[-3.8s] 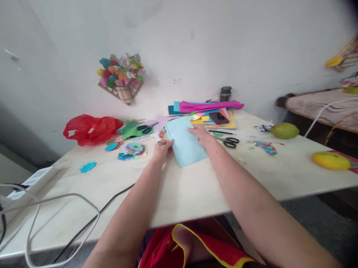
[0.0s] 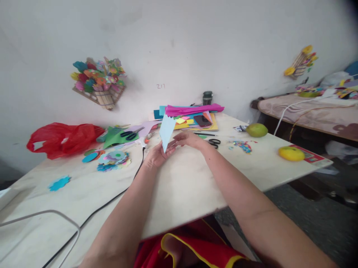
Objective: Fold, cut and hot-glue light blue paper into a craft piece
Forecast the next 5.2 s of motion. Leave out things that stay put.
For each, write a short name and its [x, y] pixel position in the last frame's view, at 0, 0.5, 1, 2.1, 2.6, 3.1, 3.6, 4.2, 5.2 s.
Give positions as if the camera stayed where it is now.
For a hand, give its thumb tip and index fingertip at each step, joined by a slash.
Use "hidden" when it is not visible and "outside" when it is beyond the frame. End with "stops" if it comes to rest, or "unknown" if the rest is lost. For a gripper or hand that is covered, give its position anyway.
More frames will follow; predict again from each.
light blue paper sheet: [167, 130] [171, 131] [164, 130] [138, 128] [138, 127] [137, 126] [141, 127] stops
black-handled scissors with long steel blades: [211, 141] [211, 141] [205, 142] [178, 144] [171, 149] [160, 151] stops
left hand: [165, 140]/[169, 139] [167, 141]/[173, 140] [162, 138]/[161, 143] [144, 137]/[142, 142] [141, 136]/[140, 141] [140, 137]/[140, 142] [143, 138]/[143, 142] stops
right hand: [176, 144]/[173, 140] [175, 140]/[175, 144] [205, 140]/[205, 137] [180, 145]/[182, 147] [175, 149]/[176, 152] [164, 149]/[164, 153] [165, 151]/[165, 154] stops

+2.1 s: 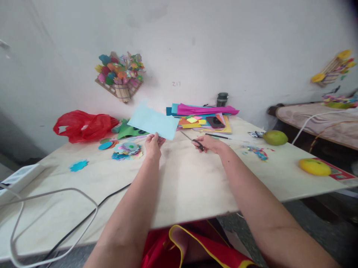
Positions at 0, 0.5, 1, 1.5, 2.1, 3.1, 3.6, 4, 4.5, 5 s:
light blue paper sheet: [153, 122] [154, 121] [153, 121] [156, 121] [156, 121] [157, 121] [157, 122] [157, 122] [160, 125] [160, 124]
black-handled scissors with long steel blades: [194, 141] [188, 145] [177, 146] [180, 147] [179, 147] [178, 147] [178, 147] [179, 147] [183, 148] [182, 148]
right hand: [192, 144]/[193, 145] [188, 147]/[188, 149] [177, 145]/[176, 149] [178, 148]/[177, 151] [178, 148]/[176, 151] [178, 149]/[176, 152] [179, 150]/[178, 152] [180, 150]/[178, 152] [184, 151]/[181, 152] [183, 151]/[182, 152]

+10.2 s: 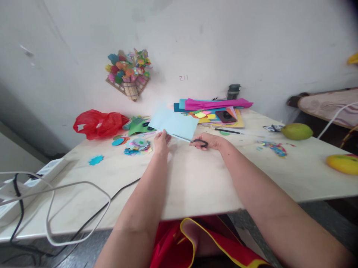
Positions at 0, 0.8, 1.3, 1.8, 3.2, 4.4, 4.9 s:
right hand: [193, 146]/[193, 147] [195, 146]/[195, 147] [193, 147]/[197, 148] [192, 145]/[199, 148] [190, 143]/[196, 140] [192, 146]/[193, 148] [190, 146]/[192, 147]

